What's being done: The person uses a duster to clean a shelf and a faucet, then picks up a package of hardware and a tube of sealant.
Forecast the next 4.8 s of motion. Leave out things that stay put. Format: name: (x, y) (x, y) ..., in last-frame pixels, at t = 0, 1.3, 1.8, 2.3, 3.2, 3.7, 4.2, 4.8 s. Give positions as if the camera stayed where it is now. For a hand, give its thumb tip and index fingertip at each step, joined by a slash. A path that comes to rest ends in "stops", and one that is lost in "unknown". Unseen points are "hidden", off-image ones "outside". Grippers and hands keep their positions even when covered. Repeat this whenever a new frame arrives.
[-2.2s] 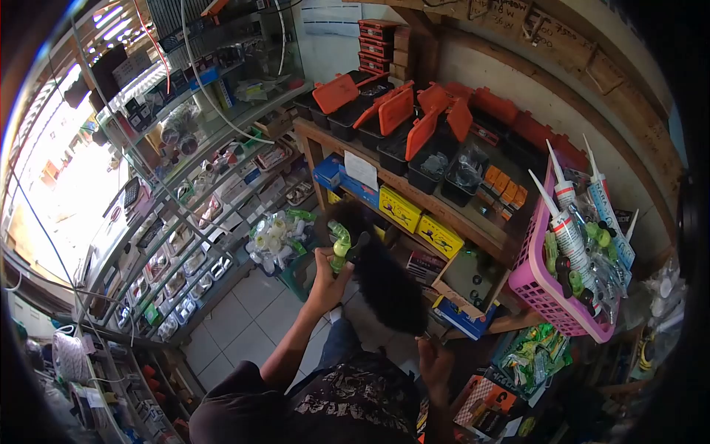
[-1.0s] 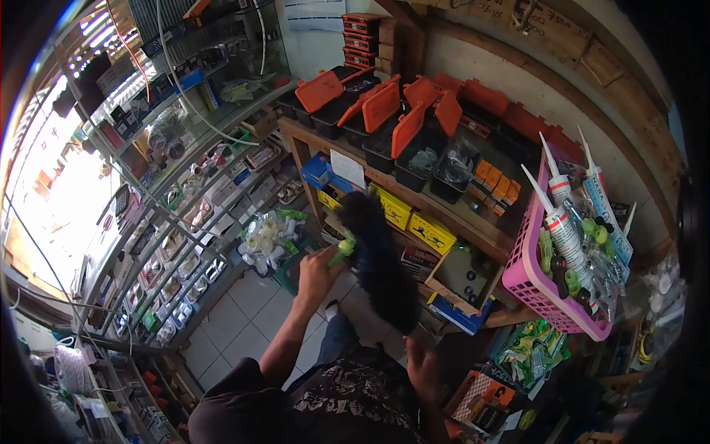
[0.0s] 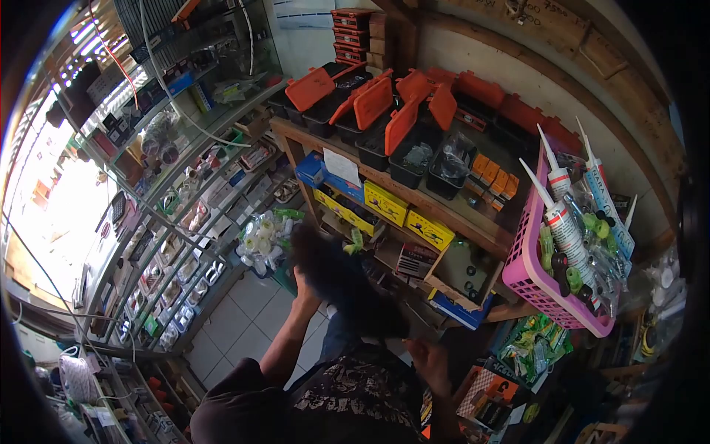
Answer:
black feather duster with pink handle: (349, 289) (546, 400) (505, 383) stops
green plastic faucet with black handle: (354, 243) (387, 268) (394, 292) (414, 327) (466, 247) (462, 253) (465, 254) (468, 255)
left hand: (340, 264)/(331, 250) (376, 283)/(374, 287) (382, 295)/(377, 310) (406, 319)/(390, 332) (463, 252)/(466, 249) (466, 244)/(463, 252) (484, 244)/(484, 240) (471, 250)/(463, 247)
right hand: (408, 342)/(415, 348) (501, 387)/(492, 372) (485, 376)/(477, 364) (448, 366)/(442, 360) (489, 235)/(492, 234) (483, 241)/(489, 239) (462, 301)/(463, 283) (585, 306)/(595, 294)

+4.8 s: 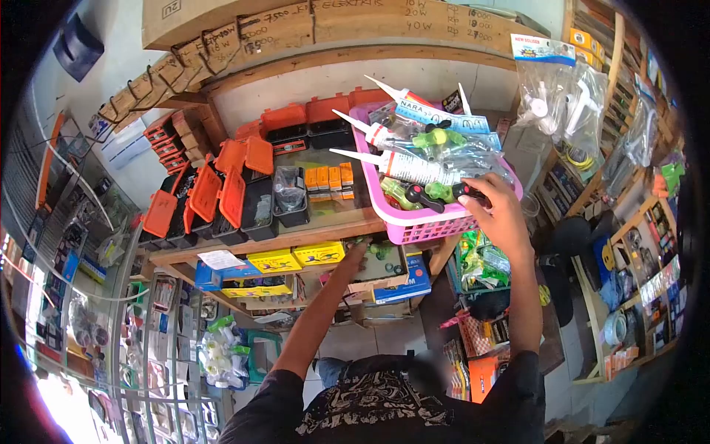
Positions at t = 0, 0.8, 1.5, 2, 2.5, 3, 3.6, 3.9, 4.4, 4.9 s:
black feather duster with pink handle: (490, 303) (490, 303) (497, 301) (467, 304) (303, 325) (333, 292) (310, 305) (305, 315) (286, 328) (292, 321)
green plastic faucet with black handle: (446, 192) (404, 334) (383, 322) (344, 311) (315, 309) (280, 306) (261, 307) (252, 308) (261, 321) (271, 335)
left hand: (365, 241)/(362, 244) (397, 329)/(401, 321) (370, 323)/(378, 325) (332, 326)/(339, 319) (304, 331)/(298, 317) (276, 323)/(270, 316) (296, 332)/(290, 324) (250, 317)/(248, 313) (267, 335)/(257, 318) (258, 324)/(266, 317)
right hand: (467, 201)/(468, 185) (416, 325)/(416, 315) (474, 307)/(463, 317) (422, 356)/(424, 347) (375, 357)/(377, 353) (381, 349)/(379, 348) (377, 351)/(380, 353) (377, 356)/(381, 354) (368, 354)/(375, 352) (371, 349)/(376, 347)

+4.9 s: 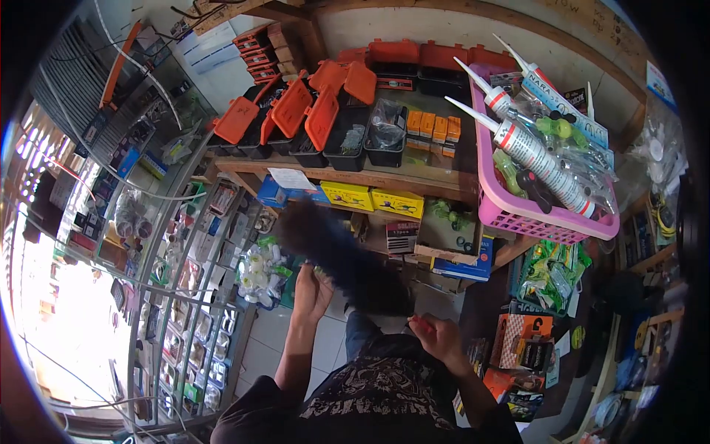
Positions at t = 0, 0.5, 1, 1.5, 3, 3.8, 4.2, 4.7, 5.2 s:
black feather duster with pink handle: (347, 264) (376, 236) (342, 265) (367, 244) (388, 242) (577, 326) (538, 322) stops
green plastic faucet with black handle: (319, 272) (340, 256) (335, 221) (332, 256) (352, 262) (374, 263) (390, 276) (405, 280) (456, 216)
left hand: (310, 258)/(321, 253) (323, 264)/(334, 254) (323, 266)/(317, 249) (336, 260)/(329, 245) (358, 274)/(339, 253) (359, 264)/(359, 260) (369, 268)/(375, 271) (384, 266)/(395, 280) (413, 237)/(431, 244)
right hand: (414, 323)/(419, 321) (423, 314)/(422, 314) (408, 329)/(412, 325) (413, 321)/(411, 322) (426, 323)/(425, 322) (523, 334)/(506, 325) (509, 323)/(496, 320) (478, 326)/(484, 321) (463, 219)/(459, 221)

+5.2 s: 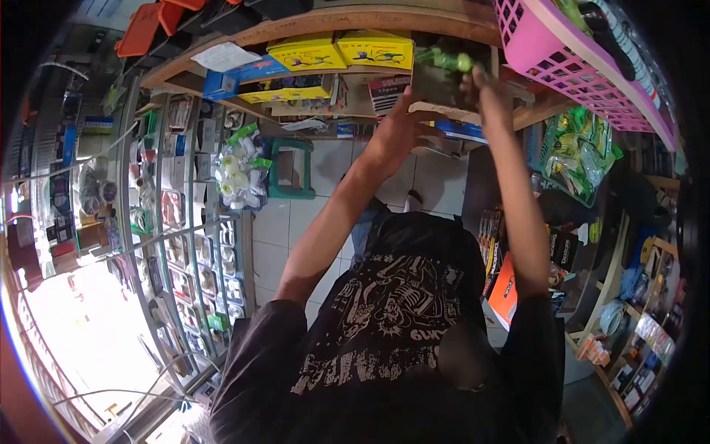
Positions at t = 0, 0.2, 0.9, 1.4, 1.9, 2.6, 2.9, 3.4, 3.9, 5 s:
black feather duster with pink handle: (565, 215) (565, 215) (565, 215) (565, 215) (565, 215) (558, 210) (574, 216) (431, 164) (398, 124) (361, 108)
green plastic faucet with black handle: (461, 63) (461, 50) (484, 60) (484, 60) hidden hidden hidden hidden hidden hidden
green plastic faucet with black handle: (565, 3) (565, 3) (565, 3) (582, 5) (509, 176) (442, 170) (446, 170) (396, 148) (337, 127) (380, 144)
left hand: (407, 90)/(433, 99) (400, 124)/(418, 121) (402, 94)/(407, 78) unknown
right hand: (473, 68)/(467, 71) (469, 47)/(466, 50) (503, 167)/(487, 147) unknown

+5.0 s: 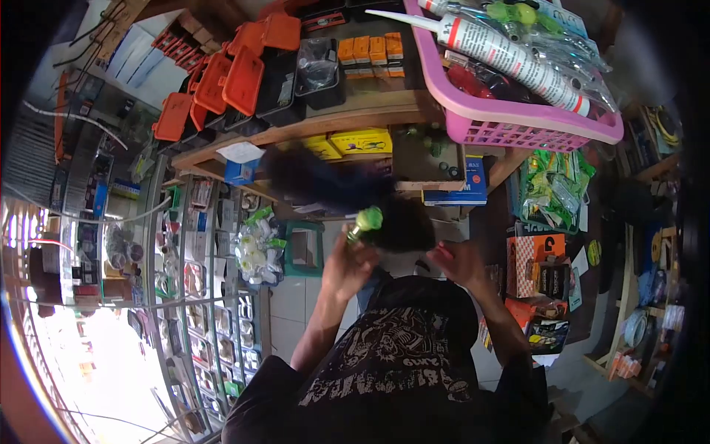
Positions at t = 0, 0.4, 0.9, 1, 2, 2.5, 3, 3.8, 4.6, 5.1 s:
black feather duster with pink handle: (349, 194) (359, 205) (355, 189) (347, 179) (407, 204) (319, 197) (337, 198) (367, 192) (361, 224) (578, 225)
green plastic faucet with black handle: (366, 222) (328, 212) (358, 217) (376, 225) (285, 198) (308, 223) (329, 246) (337, 225) (322, 228) (352, 209)
left hand: (341, 228)/(354, 228) (310, 218)/(324, 218) (323, 219)/(337, 220) (347, 220)/(360, 224) (293, 222)/(281, 214) (330, 248)/(315, 225) (342, 246)/(334, 231) (338, 269)/(359, 257) (318, 233)/(311, 220) (338, 228)/(331, 215)
right hand: (429, 255)/(440, 257) (431, 262)/(440, 263) (425, 259)/(439, 265) (424, 255)/(437, 261) (452, 276)/(457, 274) (398, 275)/(407, 272) (411, 269)/(421, 267) (429, 277)/(441, 281) (437, 286)/(445, 285) (524, 262)/(502, 261)

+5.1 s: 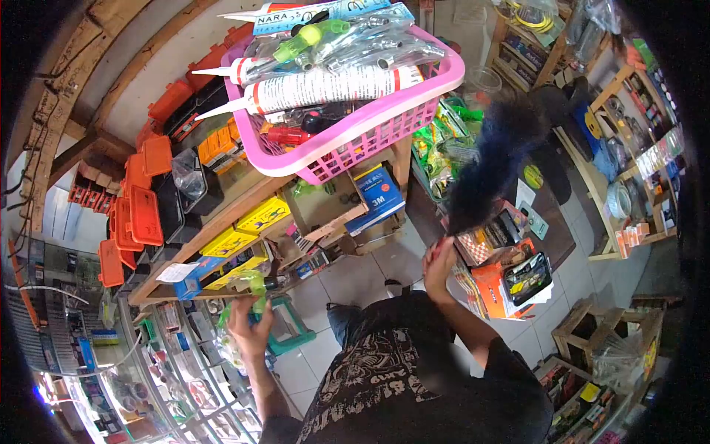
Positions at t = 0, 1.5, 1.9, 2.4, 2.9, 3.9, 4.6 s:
black feather duster with pink handle: (488, 172) hidden hidden hidden (473, 204) (473, 204) (492, 190)
green plastic faucet with black handle: (256, 289) (306, 170) (307, 178) (300, 197) (300, 197) hidden hidden
green plastic faucet with black handle: (309, 37) (309, 37) (309, 37) (309, 37) (309, 39) (351, 273) (331, 266)
left hand: (265, 304)/(252, 298) (284, 248)/(297, 235) (276, 277)/(284, 259) (250, 248)/(252, 235) (284, 60)/(266, 43) (334, 291)/(340, 281) (309, 283)/(316, 273)
right hand: (452, 239)/(433, 249) (315, 172)/(314, 169) (296, 163)/(300, 162) (314, 280)/(308, 268) (332, 34)/(345, 24) (433, 242)/(445, 236) (456, 241)/(436, 258)

